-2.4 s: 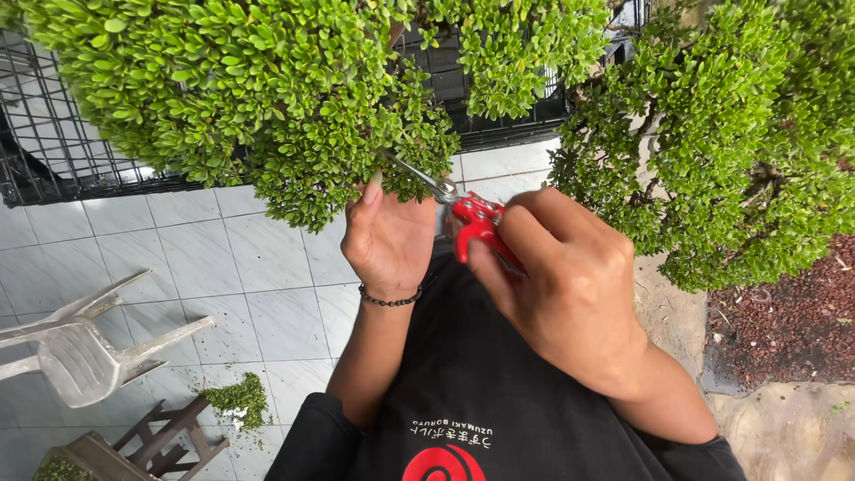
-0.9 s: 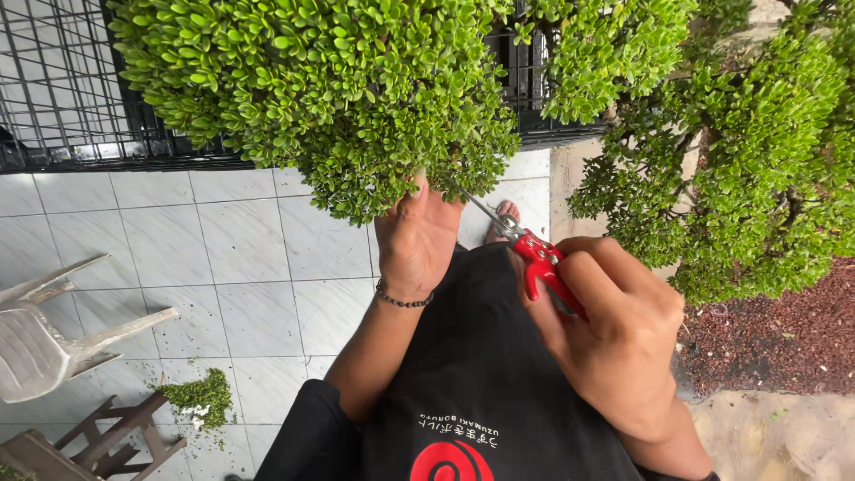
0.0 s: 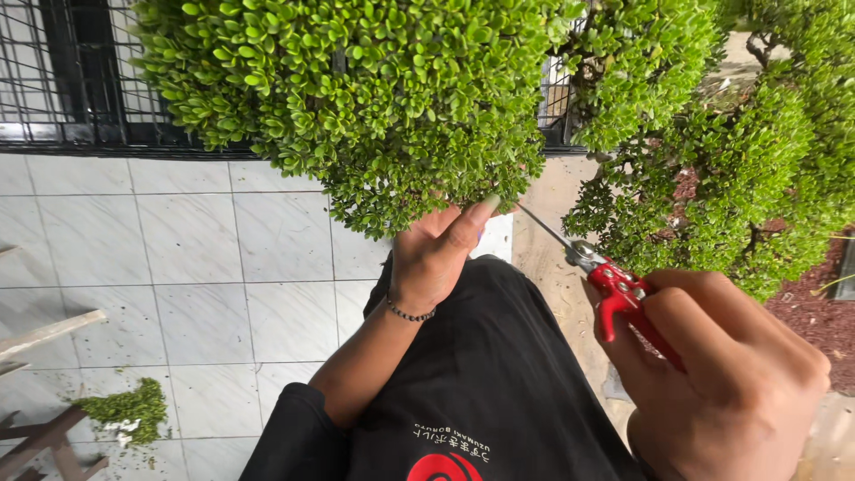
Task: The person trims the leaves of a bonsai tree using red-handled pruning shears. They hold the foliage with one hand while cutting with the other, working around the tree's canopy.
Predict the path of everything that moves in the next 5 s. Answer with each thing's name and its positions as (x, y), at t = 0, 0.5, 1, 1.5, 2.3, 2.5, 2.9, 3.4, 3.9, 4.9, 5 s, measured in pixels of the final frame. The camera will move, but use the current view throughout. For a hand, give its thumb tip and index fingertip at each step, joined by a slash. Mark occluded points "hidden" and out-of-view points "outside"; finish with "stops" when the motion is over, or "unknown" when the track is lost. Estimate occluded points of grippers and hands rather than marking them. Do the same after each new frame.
red-handled pruning shears: (604, 278) (571, 266) (561, 261) (562, 267) (718, 316) (721, 310) (638, 283) (607, 264) (626, 256) (578, 218) (576, 220)
left hand: (490, 216)/(438, 245) (488, 213)/(447, 250) (490, 215)/(507, 212) (497, 223)/(507, 215) (391, 210)/(394, 215) (406, 197)/(401, 206) (476, 241)/(460, 214) (483, 226)/(455, 236) (495, 229)/(480, 241) (506, 225)/(499, 191) (504, 226)/(498, 196)
right hand: (610, 275)/(642, 341) (572, 260)/(612, 326) (583, 255)/(607, 325) (577, 267)/(599, 330) (708, 317)/(724, 320) (713, 309)/(716, 320) (634, 291)/(640, 302) (610, 275)/(616, 297) (627, 264)/(631, 285) (589, 245)/(602, 263) (584, 247)/(604, 266)

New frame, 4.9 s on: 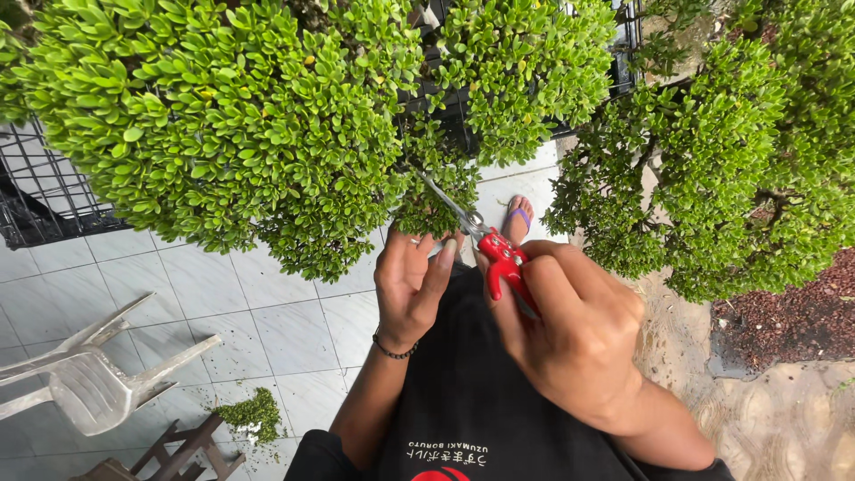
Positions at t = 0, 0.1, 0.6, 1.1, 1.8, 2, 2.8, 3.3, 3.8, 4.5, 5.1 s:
red-handled pruning shears: (490, 243) (490, 245) (497, 245) (492, 242) (501, 244) (506, 245) (537, 277) (613, 225) (690, 293) (588, 318) (506, 340)
left hand: (450, 249)/(440, 216) (448, 250)/(441, 221) (451, 253)/(435, 209) (457, 252)/(439, 211) (454, 254)/(427, 205) (454, 253)/(425, 203) (493, 303)/(501, 260) (541, 349)/(543, 312) (590, 344)/(568, 328) (552, 366)/(566, 302) (359, 282)/(378, 260)
right hand: (502, 270)/(524, 284) (499, 271)/(527, 286) (507, 272)/(536, 290) (496, 264)/(539, 293) (509, 268)/(549, 293) (518, 273)/(548, 291) (567, 304)/(569, 345) (629, 263)/(605, 324) (704, 355)/(604, 318) (582, 365)/(516, 324) (513, 372)/(503, 310)

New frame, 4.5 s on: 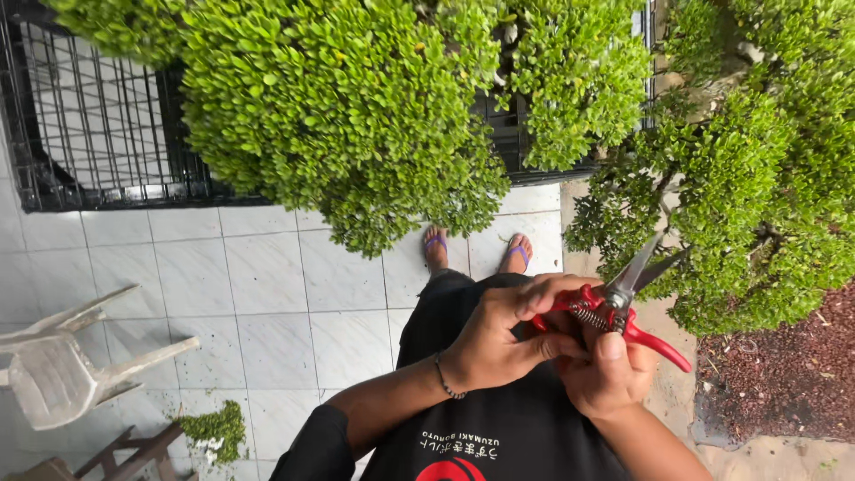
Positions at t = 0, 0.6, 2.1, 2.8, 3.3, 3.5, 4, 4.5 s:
red-handled pruning shears: (612, 305) (530, 325) (461, 260) (469, 276) (480, 294) (484, 288) (473, 273) (463, 266)
left hand: (575, 347)/(588, 296) (391, 264)/(413, 245) (466, 248)/(459, 221) (457, 245)/(454, 225) (378, 248)/(382, 230) (392, 230)/(391, 212) (398, 231)/(390, 221) (407, 227)/(386, 208)
right hand: (608, 338)/(543, 308) (534, 354)/(528, 298) (464, 290)/(466, 235) (475, 307)/(475, 249) (489, 330)/(486, 272) (493, 320)/(490, 267) (478, 299)/(477, 255) (469, 288)/(464, 252)

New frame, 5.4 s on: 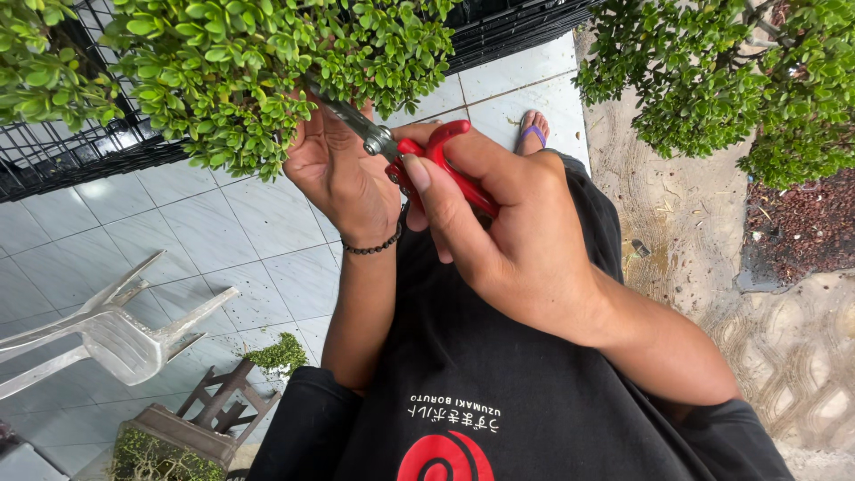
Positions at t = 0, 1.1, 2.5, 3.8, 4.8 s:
red-handled pruning shears: (401, 152) (413, 156) (437, 184) (407, 148) (402, 146)
left hand: (334, 114)/(311, 90) (334, 109)/(328, 83) (217, 154)/(177, 120) (254, 118)/(258, 111) (248, 117)/(251, 109)
right hand: (417, 169)/(418, 198) (431, 176)/(434, 206) (462, 204)/(449, 206) (429, 156)/(432, 229) (424, 153)/(433, 232)

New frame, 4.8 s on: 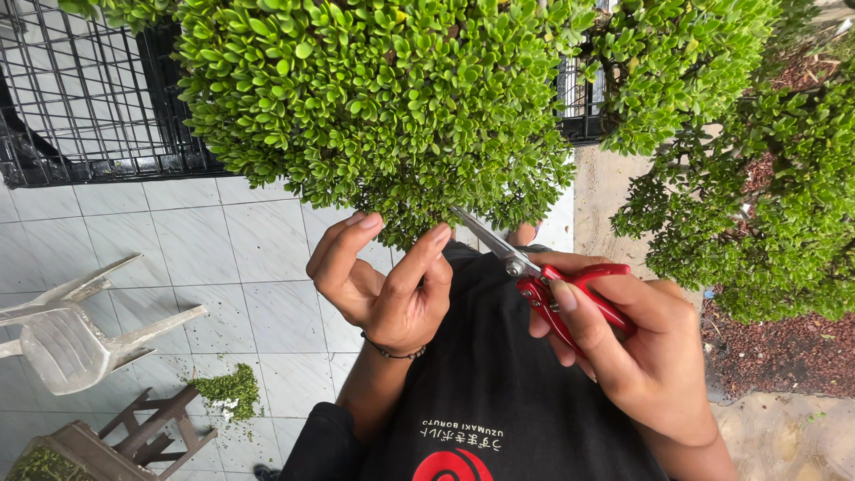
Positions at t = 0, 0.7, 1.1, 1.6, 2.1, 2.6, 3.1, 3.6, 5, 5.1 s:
red-handled pruning shears: (534, 278) (535, 285) (521, 302) (519, 306) (515, 306) (515, 302) (509, 302) (517, 303) (545, 259) (543, 259)
left hand: (426, 232)/(438, 233) (430, 239)/(439, 233) (433, 241)/(442, 236) (436, 241)/(448, 233) (439, 238)/(450, 236) (439, 232)/(452, 234) (435, 235)/(449, 236) (441, 236)/(454, 239) (436, 233)/(446, 237) (434, 234)/(446, 238)
right hand: (559, 292)/(540, 336) (561, 308)/(543, 329) (533, 335)/(531, 284) (526, 337)/(531, 286) (519, 339)/(528, 287) (519, 334)/(528, 284) (511, 336)/(521, 279) (518, 333)/(528, 278) (561, 284)/(548, 241) (558, 285)/(544, 242)

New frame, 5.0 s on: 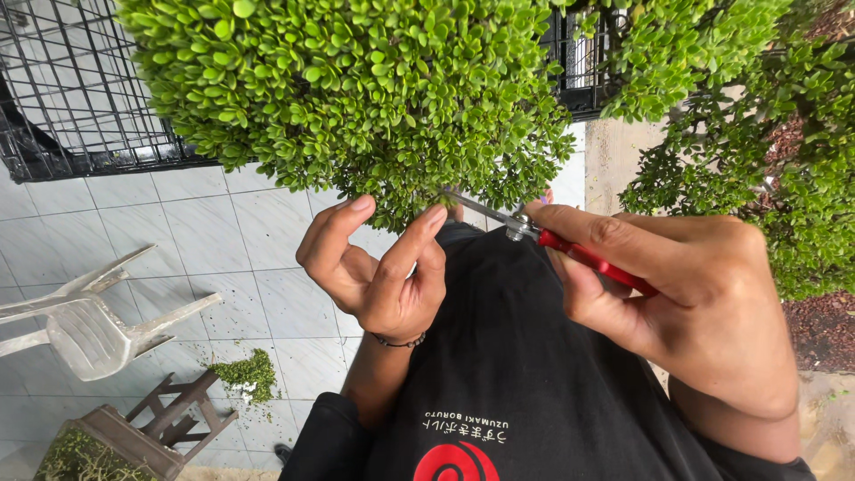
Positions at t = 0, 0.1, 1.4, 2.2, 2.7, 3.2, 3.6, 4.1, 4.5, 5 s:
red-handled pruning shears: (541, 235) (538, 236) (527, 286) (543, 247) (551, 224) (547, 219) (547, 224) (549, 233) (541, 229) (527, 222)
left hand: (423, 211)/(434, 215) (422, 212)/(434, 216) (447, 200)/(438, 208) (421, 211)/(423, 212) (424, 218)/(423, 216) (436, 216)/(425, 213) (442, 212)/(425, 213) (442, 215)/(426, 217) (443, 215)/(431, 217) (424, 206)/(428, 214)
right hand: (559, 262)/(544, 216) (556, 264)/(539, 217) (550, 304)/(532, 264) (560, 276)/(527, 218) (563, 254)/(551, 199) (555, 245)/(544, 196) (562, 253)/(547, 203) (569, 262)/(550, 212) (567, 260)/(514, 200) (563, 266)/(497, 187)

